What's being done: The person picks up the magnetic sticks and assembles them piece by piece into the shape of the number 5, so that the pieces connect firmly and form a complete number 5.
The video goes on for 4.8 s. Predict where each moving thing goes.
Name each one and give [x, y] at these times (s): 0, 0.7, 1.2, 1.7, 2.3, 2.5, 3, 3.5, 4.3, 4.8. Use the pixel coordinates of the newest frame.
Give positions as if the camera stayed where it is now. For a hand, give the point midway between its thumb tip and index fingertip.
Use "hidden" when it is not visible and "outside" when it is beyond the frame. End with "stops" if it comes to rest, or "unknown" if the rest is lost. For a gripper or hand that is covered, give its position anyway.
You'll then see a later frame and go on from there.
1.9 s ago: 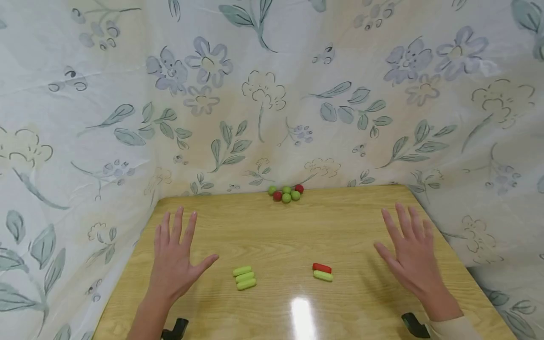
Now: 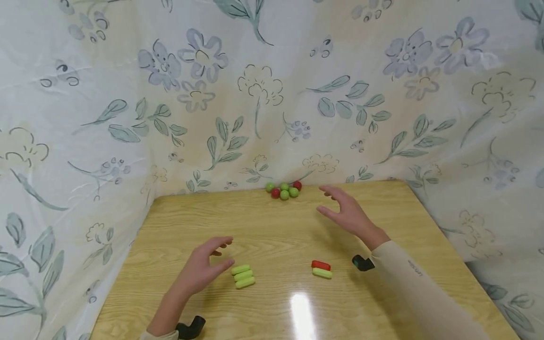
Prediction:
light green magnetic stick: [241, 269] [241, 269] [242, 269] [243, 267] [247, 242] [254, 230] [272, 221] [276, 226] stops
left hand: [235, 251] [239, 265] [241, 271] [241, 269] [246, 244] [255, 233] [271, 223] [275, 226] stops
right hand: [321, 198] [315, 198] [313, 197] [315, 195] [313, 196] [312, 196] [309, 197] [305, 195] [300, 189] [299, 190]

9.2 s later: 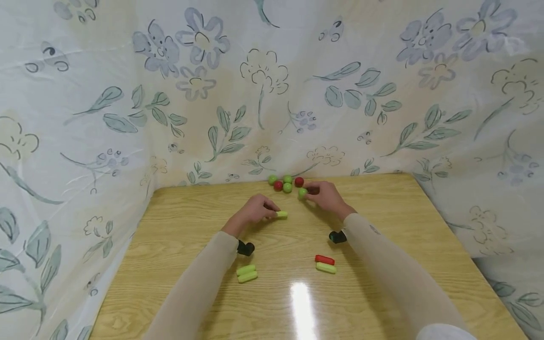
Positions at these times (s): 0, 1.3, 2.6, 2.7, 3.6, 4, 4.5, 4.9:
green magnetic ball: [303, 193] [298, 209] stops
left hand: [280, 214] [286, 209] [286, 210] [286, 210] [277, 189] [278, 185] [279, 187] [279, 192]
right hand: [305, 192] [301, 210] stops

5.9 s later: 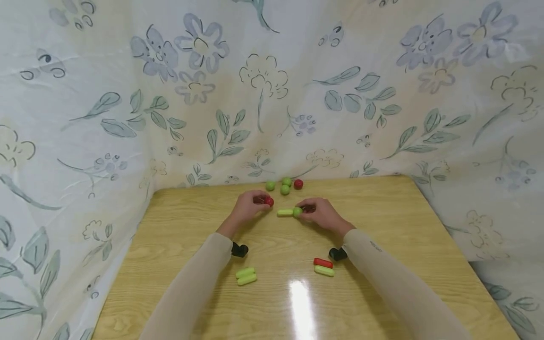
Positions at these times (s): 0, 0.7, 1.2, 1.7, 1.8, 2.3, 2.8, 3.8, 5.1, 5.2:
left hand: [272, 203] [270, 209] [272, 210] [273, 210] [273, 210] [274, 211] [264, 207] [242, 265] [251, 276] [251, 273]

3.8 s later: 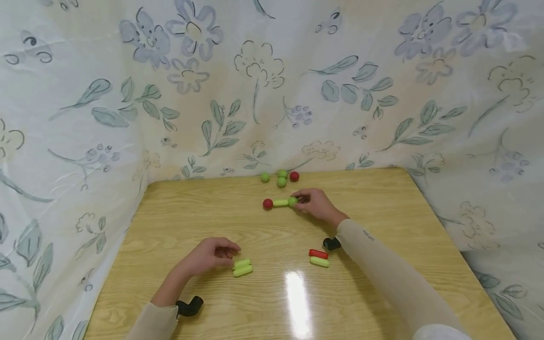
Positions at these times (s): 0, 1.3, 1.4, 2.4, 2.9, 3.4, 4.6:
light green magnetic stick: [241, 263] [244, 265] [243, 263] [260, 231] [264, 220] [266, 216] [267, 216]
left hand: [237, 257] [247, 268] [247, 265] [262, 233] [266, 222] [268, 217] [268, 213]

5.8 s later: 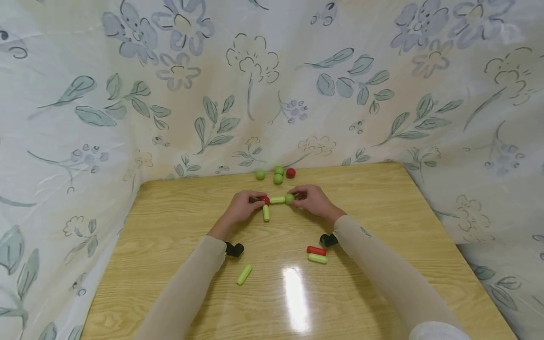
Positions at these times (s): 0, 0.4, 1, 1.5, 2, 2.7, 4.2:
right hand: [291, 199] [290, 199] [290, 199] [293, 184] [296, 170] [292, 170] [297, 177]

